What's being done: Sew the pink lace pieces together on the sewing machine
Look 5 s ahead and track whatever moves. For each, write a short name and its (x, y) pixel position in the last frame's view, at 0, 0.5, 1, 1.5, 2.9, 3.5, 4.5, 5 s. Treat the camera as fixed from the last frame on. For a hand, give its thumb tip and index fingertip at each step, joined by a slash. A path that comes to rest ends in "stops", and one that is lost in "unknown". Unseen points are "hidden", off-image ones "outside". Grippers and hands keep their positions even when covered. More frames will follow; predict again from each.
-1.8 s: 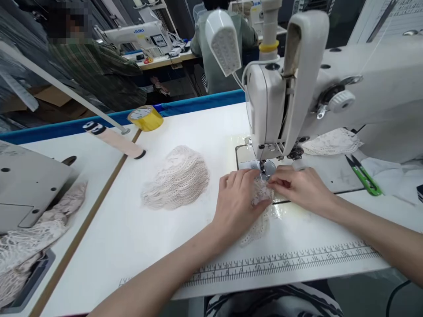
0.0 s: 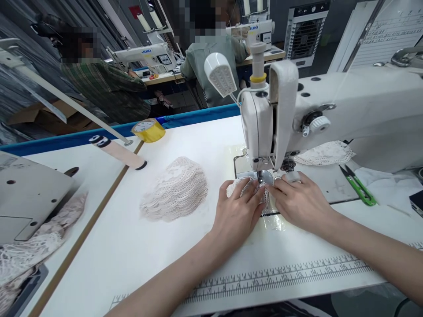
pale pink lace piece: (262, 191) (261, 188) (257, 189) (260, 189) (257, 187) (255, 184) (254, 179) (254, 177)
left hand: (263, 201)/(268, 188) (262, 198)/(267, 187) (254, 213)/(254, 212) (257, 193)/(262, 185) (254, 204)/(273, 198) (260, 205)/(265, 198) (259, 198)/(263, 189) (260, 197)/(262, 187)
right hand: (279, 192)/(272, 190) (277, 189)/(270, 185) (276, 196)/(265, 196) (270, 185)/(265, 183) (277, 191)/(266, 198) (270, 200)/(266, 197) (265, 193)/(264, 185) (266, 194)/(265, 185)

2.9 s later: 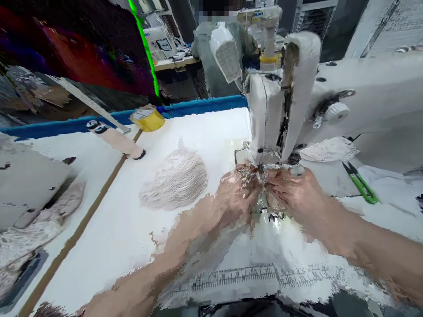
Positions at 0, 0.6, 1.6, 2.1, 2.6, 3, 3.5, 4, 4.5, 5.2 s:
pale pink lace piece: (258, 180) (256, 177) (255, 172) (256, 170) (261, 189) (260, 190) (265, 185) (265, 184) (268, 179) (267, 177)
left hand: (255, 197)/(273, 192) (260, 198)/(265, 192) (260, 191)/(264, 182) (260, 190)/(263, 180) (254, 188)/(246, 190) (246, 186)/(260, 184) (253, 190)/(263, 187) (254, 191)/(265, 188) (253, 193)/(265, 187) (251, 191)/(262, 183)
right hand: (278, 185)/(266, 191) (271, 194)/(266, 191) (266, 187)/(265, 179) (266, 187)/(266, 179) (270, 193)/(267, 194) (278, 197)/(264, 191) (271, 185)/(268, 169) (273, 186)/(269, 173) (283, 187)/(270, 191) (282, 185)/(268, 187)

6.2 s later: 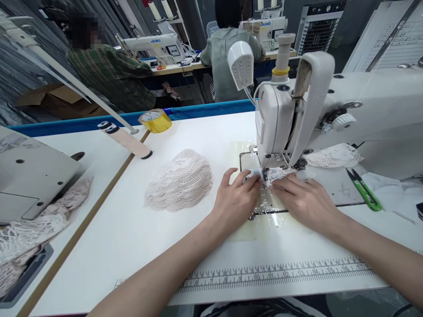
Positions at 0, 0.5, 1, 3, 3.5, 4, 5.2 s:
pale pink lace piece: (274, 178) (272, 175) (272, 173) (210, 242) (168, 167) hidden hidden
left hand: (257, 190)/(265, 183) (257, 187)/(263, 177) (257, 185)/(261, 173) (207, 232)/(212, 239) (155, 150)/(158, 162) (179, 169)/(189, 156) (259, 197)/(252, 205)
right hand: (285, 189)/(273, 189) (285, 187)/(272, 184) (283, 186)/(272, 181) (227, 237)/(220, 238) (186, 162)/(178, 150) (227, 194)/(210, 180) (267, 222)/(262, 227)

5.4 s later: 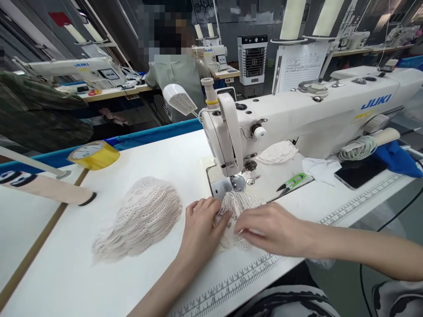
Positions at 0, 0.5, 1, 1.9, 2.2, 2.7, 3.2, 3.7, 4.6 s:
pale pink lace piece: (238, 216) (244, 215) (243, 214) (237, 227) (237, 228) (236, 235) (248, 250) (250, 218) (248, 206)
green thread snips: (292, 183) (293, 183) (316, 171) stops
left hand: (229, 210)/(220, 222) (229, 209)/(218, 220) (232, 206)/(229, 205) (220, 214)/(220, 224) (222, 215)/(220, 227) (228, 219)/(238, 214) (244, 234)/(251, 235) (236, 209)/(240, 201) (245, 208)/(240, 193)
right hand: (245, 230)/(236, 234) (302, 184)/(291, 177) (262, 202)/(251, 189) (244, 211)/(232, 207) (245, 212)/(236, 208) (247, 220)/(244, 225) (259, 235)/(264, 243) (241, 193)/(242, 196) (252, 192)/(239, 184)

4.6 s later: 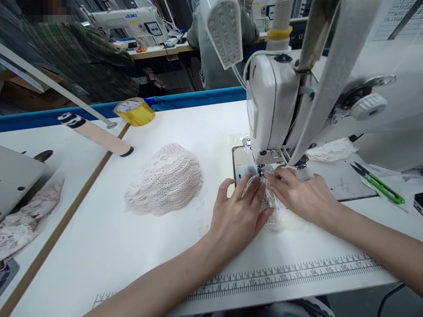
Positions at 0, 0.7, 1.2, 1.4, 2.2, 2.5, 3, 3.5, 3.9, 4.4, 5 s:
pale pink lace piece: (273, 203) (272, 201) (265, 194) (266, 192) (268, 187) (268, 195) (265, 188) (265, 183) (266, 180) (263, 184) (261, 177)
left hand: (271, 204)/(268, 185) (270, 202)/(268, 183) (263, 221)/(259, 212) (254, 204)/(256, 210) (269, 195)/(255, 213) (263, 211)/(271, 203) (258, 205)/(268, 195) (257, 192)/(267, 184) (259, 177)/(260, 191) (264, 208)/(268, 195) (263, 198)/(265, 186)
right hand: (280, 187)/(267, 173) (279, 186)/(268, 170) (282, 209)/(284, 213) (284, 195)/(285, 204) (278, 188)/(269, 186) (286, 202)/(277, 205) (289, 191)/(276, 198) (282, 185)/(270, 182) (272, 179)/(268, 177) (277, 192)/(268, 193) (273, 185)/(267, 182)

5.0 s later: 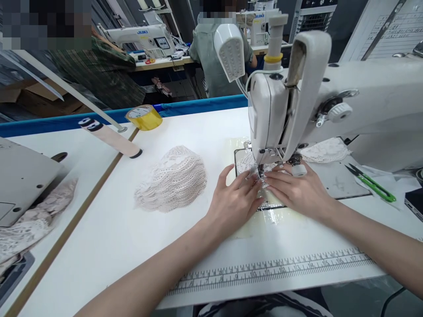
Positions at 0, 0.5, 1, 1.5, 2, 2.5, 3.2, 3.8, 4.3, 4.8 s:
pale pink lace piece: (260, 176) (260, 174) (257, 169) (257, 164) (262, 196) (267, 195) (265, 188) (264, 188) (263, 184) (261, 181)
left hand: (262, 195)/(264, 184) (262, 196)/(263, 185) (263, 191)/(262, 178) (257, 187)/(254, 173) (257, 191)/(262, 182) (262, 195)/(265, 184) (264, 199)/(266, 189) (259, 201)/(265, 189) (255, 197)/(264, 188) (255, 190)/(262, 180)
right hand: (271, 183)/(266, 180) (271, 188)/(265, 183) (269, 185)/(265, 172) (276, 182)/(267, 173) (271, 191)/(263, 187) (282, 186)/(268, 176) (280, 186)/(269, 185) (276, 194)/(266, 195) (277, 194)/(266, 195) (275, 190)/(265, 187)

